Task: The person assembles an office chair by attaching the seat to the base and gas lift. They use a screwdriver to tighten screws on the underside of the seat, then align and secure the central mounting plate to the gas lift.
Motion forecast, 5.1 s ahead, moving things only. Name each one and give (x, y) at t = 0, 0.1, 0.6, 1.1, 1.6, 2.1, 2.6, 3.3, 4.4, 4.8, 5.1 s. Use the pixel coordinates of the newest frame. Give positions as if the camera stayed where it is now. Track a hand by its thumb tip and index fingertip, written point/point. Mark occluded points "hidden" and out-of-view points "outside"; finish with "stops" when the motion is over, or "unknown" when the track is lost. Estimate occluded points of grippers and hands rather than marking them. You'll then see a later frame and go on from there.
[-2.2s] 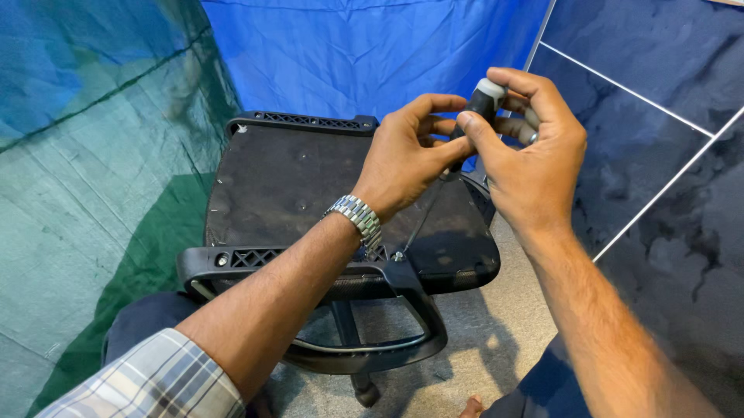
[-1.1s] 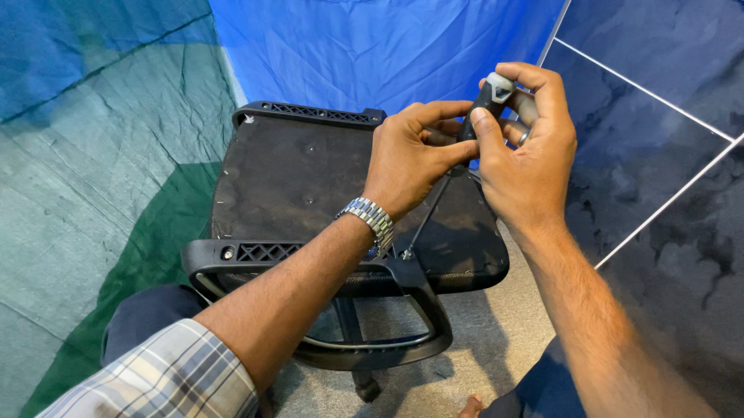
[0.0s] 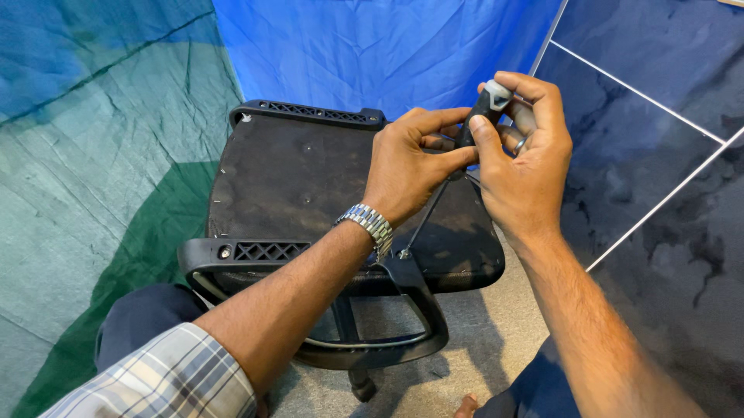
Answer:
left hand: (475, 151)/(470, 109) (478, 150)/(472, 107) (476, 148)/(467, 107) (483, 153)/(454, 129) (477, 151)/(446, 116) (472, 157)/(454, 111) (477, 164)/(471, 112) (467, 156)/(457, 107) (476, 152)/(448, 111) (470, 148)/(439, 102) (485, 170)/(459, 124)
right hand: (477, 120)/(500, 81) (479, 117)/(499, 80) (477, 117)/(499, 76) (462, 103)/(492, 86) (485, 110)/(493, 98) (473, 99)/(499, 94) (472, 108)/(508, 104) (472, 107)/(494, 99) (486, 97)/(498, 93) (469, 116)/(493, 98) (461, 98)/(502, 93)

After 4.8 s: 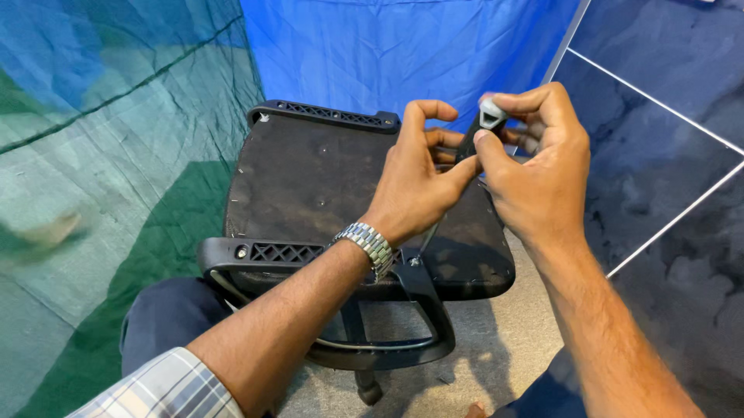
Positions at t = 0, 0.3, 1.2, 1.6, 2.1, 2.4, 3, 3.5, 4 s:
black and grey screwdriver: (463, 160) (471, 174) (470, 164) (472, 165) (470, 163) (460, 163) stops
left hand: (480, 162)/(450, 116) (495, 184)/(469, 137) (479, 161)/(456, 107) (477, 164)/(461, 131) (476, 165)/(457, 120) (474, 166)/(456, 137) (478, 158)/(467, 133) (475, 166)/(470, 146) (483, 164)/(465, 135)
right hand: (480, 130)/(504, 113) (472, 113)/(514, 109) (475, 117)/(508, 103) (483, 118)/(503, 101) (488, 122)/(496, 95) (473, 122)/(487, 99) (480, 137)/(492, 100) (486, 127)/(499, 109) (480, 135)/(494, 115)

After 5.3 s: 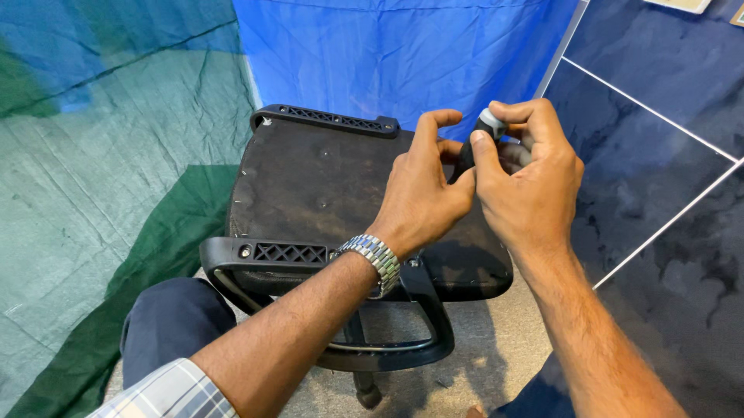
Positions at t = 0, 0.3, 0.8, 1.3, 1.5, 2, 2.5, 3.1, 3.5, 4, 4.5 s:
black and grey screwdriver: (464, 167) (459, 170) (459, 175) (458, 177) (461, 168) (467, 172) (464, 175) (459, 176) (458, 178) stops
left hand: (477, 171)/(452, 124) (477, 167)/(453, 121) (488, 175)/(466, 129) (485, 168)/(457, 129) (469, 177)/(445, 133) (475, 174)/(452, 138) (482, 176)/(467, 138) (480, 170)/(452, 139) (483, 168)/(459, 132) (476, 163)/(450, 137) (470, 175)/(456, 143)
right hand: (475, 129)/(493, 111) (472, 130)/(491, 113) (470, 131)/(492, 114) (464, 137)/(498, 120) (476, 132)/(499, 114) (472, 130)/(501, 114) (472, 130)/(494, 114) (467, 130)/(489, 119) (464, 126)/(486, 113) (455, 135)/(477, 115) (463, 139)/(486, 124)

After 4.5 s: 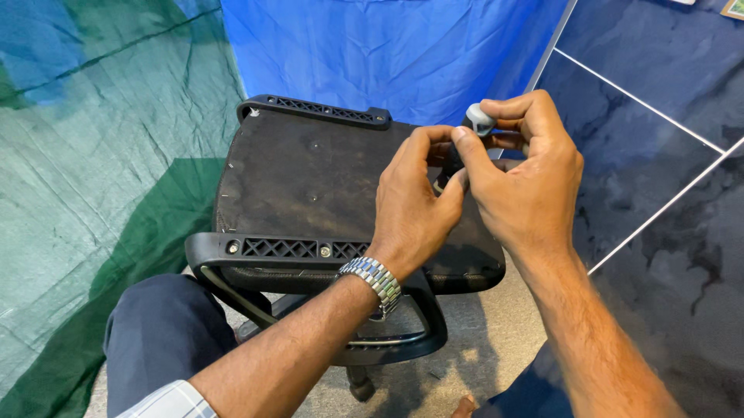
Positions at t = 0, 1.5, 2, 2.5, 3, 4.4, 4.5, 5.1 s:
black and grey screwdriver: (450, 170) (459, 171) (456, 176) (456, 176) (454, 173) (461, 175) stops
left hand: (468, 168)/(453, 135) (472, 170)/(454, 134) (478, 177)/(470, 133) (484, 161)/(462, 132) (474, 164)/(461, 131) (477, 163)/(465, 140) (482, 167)/(473, 143) (478, 159)/(484, 135)
right hand: (462, 131)/(485, 115) (480, 129)/(496, 115) (469, 134)/(492, 118) (466, 131)/(490, 122) (480, 133)/(496, 133) (477, 145)/(502, 123) (483, 142)/(505, 123) (488, 137)/(508, 121)

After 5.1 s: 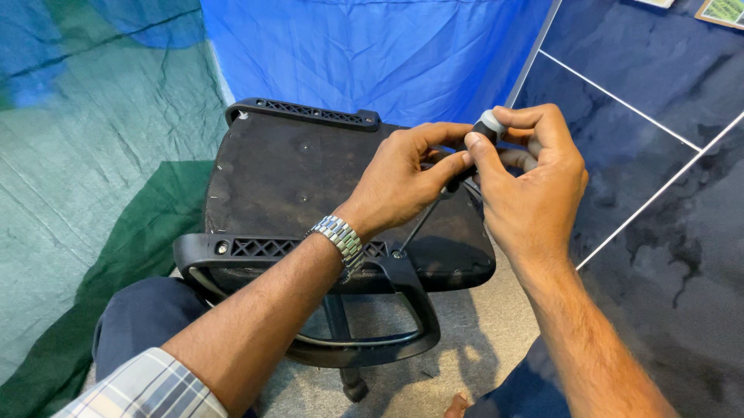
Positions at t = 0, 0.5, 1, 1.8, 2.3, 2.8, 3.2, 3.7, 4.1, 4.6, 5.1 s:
black and grey screwdriver: (458, 172) (456, 167) (452, 171) (458, 168) (459, 169) (456, 175) (453, 174) (452, 175) (454, 183) (447, 189) (456, 186)
silver screw: (396, 254) (402, 254) (399, 255) (397, 253) (395, 256) (392, 259) (390, 260) (398, 259) (395, 266) stops
left hand: (469, 156)/(474, 132) (477, 169)/(473, 124) (470, 164)/(467, 139) (469, 172)/(472, 144) (478, 188)/(467, 138) (475, 174)/(462, 150) (470, 170)/(479, 145) (472, 180)/(455, 145) (466, 184)/(465, 151) (474, 199)/(451, 162) (469, 195)/(462, 172)
right hand: (478, 133)/(497, 118) (482, 139)/(497, 122) (468, 147)/(486, 130) (470, 138)/(494, 116) (481, 137)/(499, 124) (471, 138)/(496, 128) (475, 136)/(493, 126) (469, 152)/(490, 128) (462, 149)/(497, 133) (471, 163)/(492, 129) (470, 158)/(504, 145)

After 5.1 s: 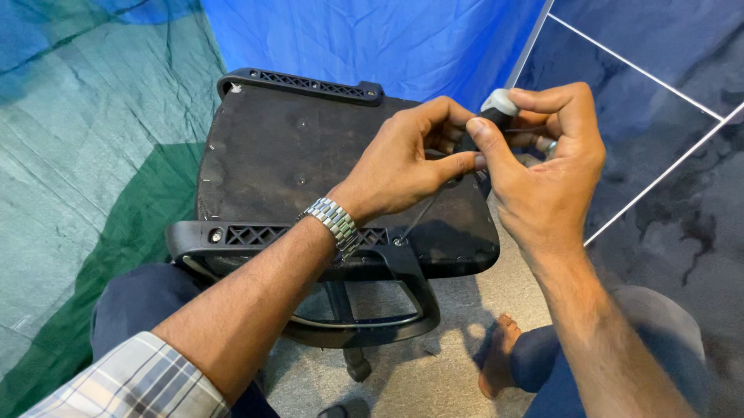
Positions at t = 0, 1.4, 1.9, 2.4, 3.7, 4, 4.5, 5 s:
black and grey screwdriver: (463, 154) (475, 161) (467, 152) (473, 154) (446, 158) (446, 158) (464, 159) (453, 162)
left hand: (477, 163)/(469, 140) (483, 164)/(503, 131) (491, 167)/(476, 123) (498, 167)/(490, 127) (465, 166)/(448, 146) (466, 167)/(455, 140) (402, 265)/(401, 220) (404, 239)/(404, 230)
right hand: (478, 123)/(513, 108) (491, 122)/(531, 115) (501, 124)/(521, 102) (509, 127)/(530, 108) (461, 135)/(485, 104) (460, 137)/(485, 104) (496, 132)/(525, 92) (485, 138)/(504, 96)

